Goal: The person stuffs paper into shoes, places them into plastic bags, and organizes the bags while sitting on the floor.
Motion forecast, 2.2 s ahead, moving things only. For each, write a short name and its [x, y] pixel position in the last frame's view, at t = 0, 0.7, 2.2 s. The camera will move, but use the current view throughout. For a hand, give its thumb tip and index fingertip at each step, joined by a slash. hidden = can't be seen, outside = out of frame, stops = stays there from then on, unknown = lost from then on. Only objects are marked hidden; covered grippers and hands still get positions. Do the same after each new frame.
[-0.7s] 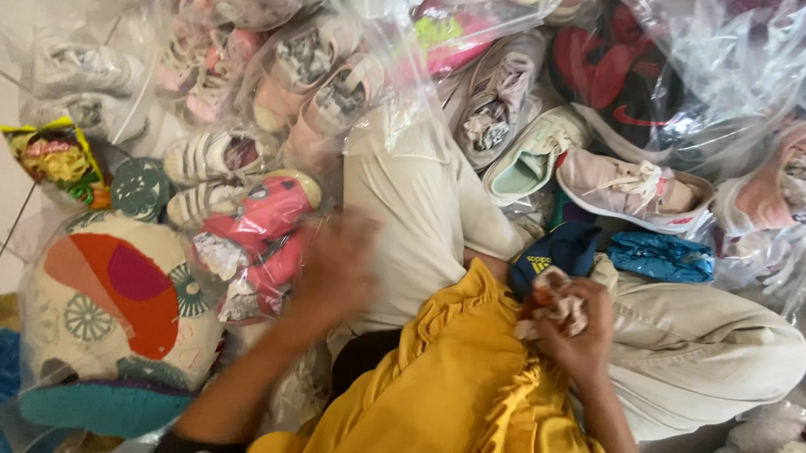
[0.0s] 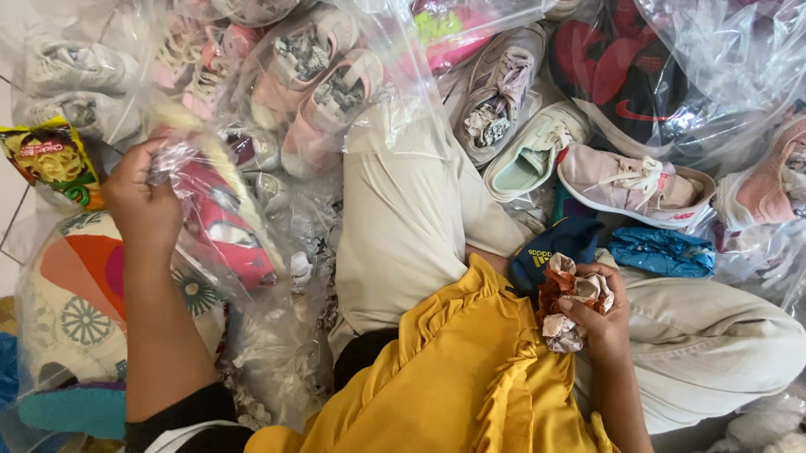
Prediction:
bagged pair of bright pink children's shoes: [217, 208] [230, 196] [217, 242]
left hand: [161, 158]/[176, 140] [308, 223]/[311, 185] [300, 287]/[306, 279]
right hand: [561, 302]/[588, 271] [562, 302]/[586, 268] [581, 302]/[592, 266]

